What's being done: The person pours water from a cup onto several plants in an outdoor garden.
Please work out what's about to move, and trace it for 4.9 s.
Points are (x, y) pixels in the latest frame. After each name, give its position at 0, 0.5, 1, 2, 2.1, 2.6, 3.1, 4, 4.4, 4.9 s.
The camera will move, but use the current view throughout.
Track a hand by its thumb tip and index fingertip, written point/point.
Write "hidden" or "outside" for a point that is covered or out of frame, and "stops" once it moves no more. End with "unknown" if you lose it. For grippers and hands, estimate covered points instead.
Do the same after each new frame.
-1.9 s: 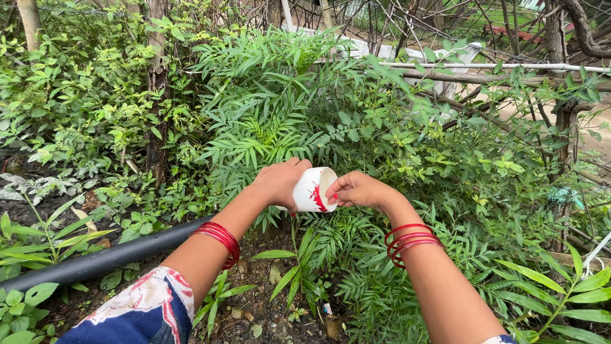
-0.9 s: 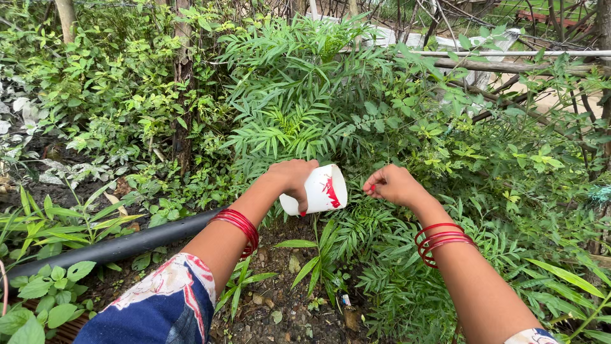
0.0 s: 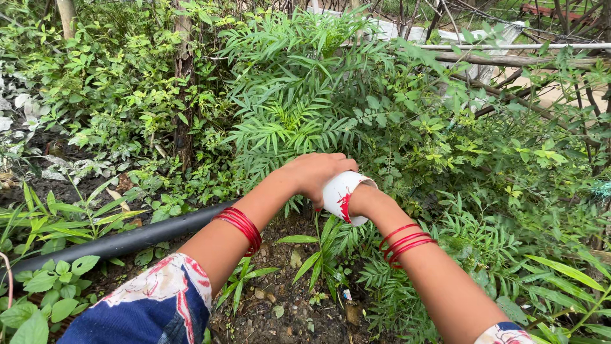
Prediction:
white cup with red markings: (342, 196) (312, 190) (324, 185) (309, 180) (309, 181) (338, 182) (307, 181) (323, 189) (288, 187) (276, 186)
left hand: (318, 210)/(352, 175) (293, 211)/(314, 171) (308, 208)/(327, 167) (289, 203)/(307, 162) (292, 205)/(305, 163) (315, 200)/(348, 159) (289, 203)/(306, 163) (297, 203)/(330, 168) (271, 211)/(287, 172) (262, 211)/(269, 169)
right hand: (329, 208)/(326, 201) (370, 184)/(359, 187) (335, 188)/(323, 187) (384, 175)/(375, 178) (393, 175)/(381, 171) (330, 193)/(324, 184) (350, 174)/(341, 175) (316, 203)/(305, 185) (313, 175)/(300, 173) (311, 159)/(301, 157)

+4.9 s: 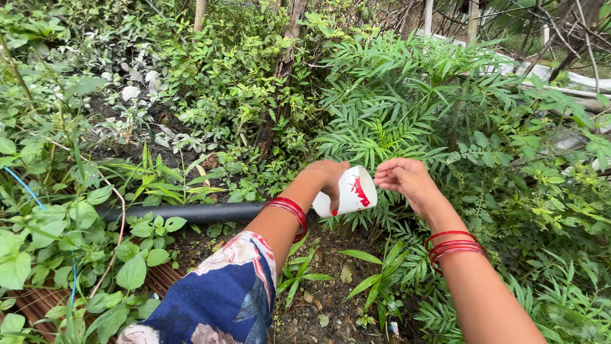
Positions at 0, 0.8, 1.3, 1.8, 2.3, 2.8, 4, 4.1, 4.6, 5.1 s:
white cup with red markings: (347, 192) (352, 193) (334, 184) (354, 177) (327, 122) (248, 152) (162, 134) (161, 138) (186, 136) (167, 137)
left hand: (330, 212)/(343, 174) (332, 213)/(350, 176) (336, 205)/(327, 148) (339, 193)/(354, 145) (320, 158)/(320, 97) (225, 180)/(264, 130) (162, 151)/(147, 120) (163, 157)/(148, 121) (178, 148)/(190, 119) (163, 148)/(161, 119)
right hand: (387, 174)/(376, 170) (365, 190)/(358, 192) (360, 174)/(360, 163) (348, 192)/(370, 142) (320, 142)/(354, 101) (266, 172)/(257, 166) (211, 140)/(206, 137) (209, 135)/(204, 132) (188, 154)/(178, 152) (199, 149)/(191, 146)

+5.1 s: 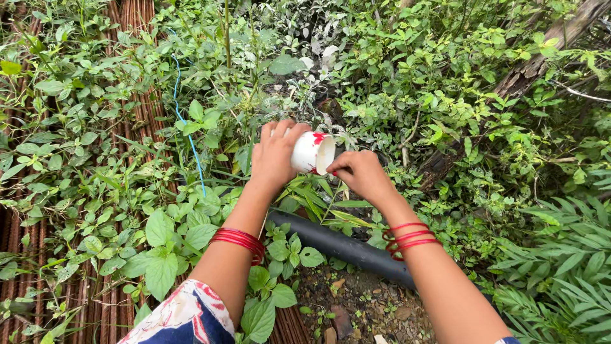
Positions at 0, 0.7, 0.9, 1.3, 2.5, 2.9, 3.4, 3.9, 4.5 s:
white cup with red markings: (307, 153) (312, 166) (323, 166) (275, 142) (304, 155) (297, 156) (336, 161) (290, 147) (286, 146)
left hand: (299, 165)/(308, 131) (295, 191)/(322, 146) (304, 187)/(332, 146) (268, 165)/(270, 122) (297, 177)/(306, 135) (286, 178)/(293, 137) (315, 174)/(348, 141) (286, 175)/(284, 129) (282, 178)/(278, 130)
right hand: (337, 173)/(329, 167) (311, 183)/(297, 173) (310, 176)/(303, 171) (332, 147)/(324, 143) (331, 171)/(325, 167) (350, 173)/(344, 170) (328, 172)/(319, 165) (326, 157)/(321, 153) (348, 147)/(340, 142)

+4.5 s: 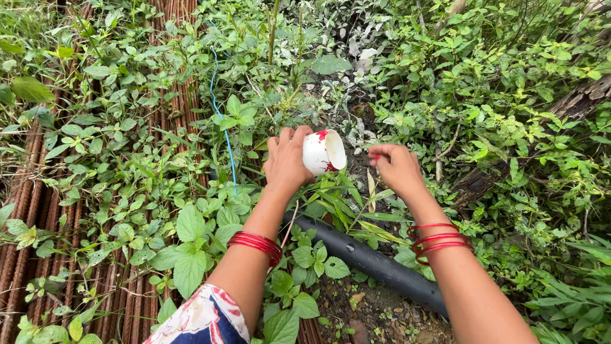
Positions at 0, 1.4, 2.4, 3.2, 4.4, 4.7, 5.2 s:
white cup with red markings: (318, 153) (335, 166) (355, 194) (312, 152) (326, 165) (337, 170) (354, 166)
left hand: (311, 185)/(311, 136) (325, 200)/(330, 148) (338, 210)/(370, 178) (299, 178)/(302, 134) (312, 190)/(320, 146) (324, 196)/(337, 150) (341, 194)/(359, 144)
right hand: (381, 157)/(372, 151) (378, 184)/(370, 183) (346, 206)/(341, 200) (366, 155)/(353, 146) (374, 186)/(369, 183) (356, 182)/(347, 178) (358, 182)/(349, 170)

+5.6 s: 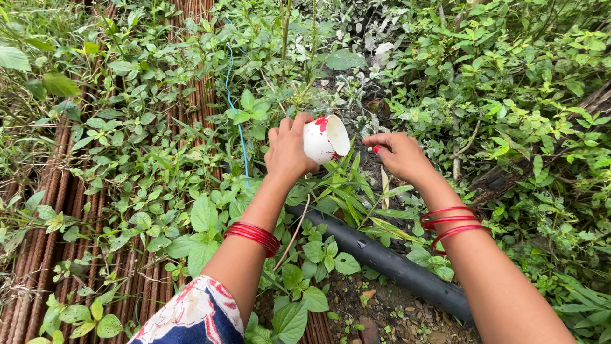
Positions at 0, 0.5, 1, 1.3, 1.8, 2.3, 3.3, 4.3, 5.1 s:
white cup with red markings: (321, 139) (364, 164) (388, 183) (341, 145) (356, 151) (386, 196) (379, 180) (378, 190) (351, 150)
left hand: (314, 173)/(310, 123) (350, 195)/(374, 144) (359, 207)/(399, 161) (327, 178)/(335, 125) (341, 184)/(346, 134) (359, 215)/(397, 177) (359, 204)/(392, 158) (360, 212)/(388, 170) (339, 182)/(346, 131)
right hand: (378, 150)/(367, 143) (378, 172)/(369, 168) (376, 196)/(368, 187) (390, 184)/(382, 181) (397, 185)/(382, 176) (386, 198)/(380, 195) (383, 198)/(374, 184) (395, 197)/(387, 194) (412, 190)/(394, 186)

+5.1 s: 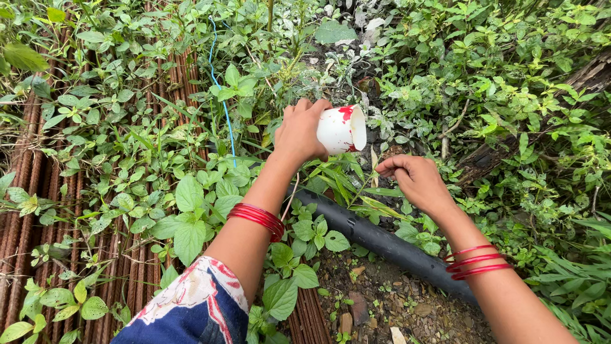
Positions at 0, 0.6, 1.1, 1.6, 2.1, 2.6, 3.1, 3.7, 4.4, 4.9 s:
white cup with red markings: (337, 130) (378, 167) (373, 171) (341, 135) (385, 180) (364, 161) (341, 131) (368, 142) (385, 143) (318, 131)
left hand: (325, 164)/(332, 110) (352, 190)/(388, 146) (347, 193)/(382, 147) (328, 167)/(332, 116) (353, 203)/(395, 156) (339, 186)/(364, 138) (330, 166)/(328, 110) (351, 175)/(390, 113) (366, 167)/(402, 111) (310, 150)/(314, 106)
right hand: (400, 171)/(382, 167) (377, 180)/(366, 169) (379, 184)/(364, 174) (386, 169)/(373, 166) (372, 192)/(366, 180) (391, 176)/(377, 176) (381, 171)/(366, 162) (370, 158)/(360, 145) (359, 146)/(354, 131) (381, 152)/(374, 157)

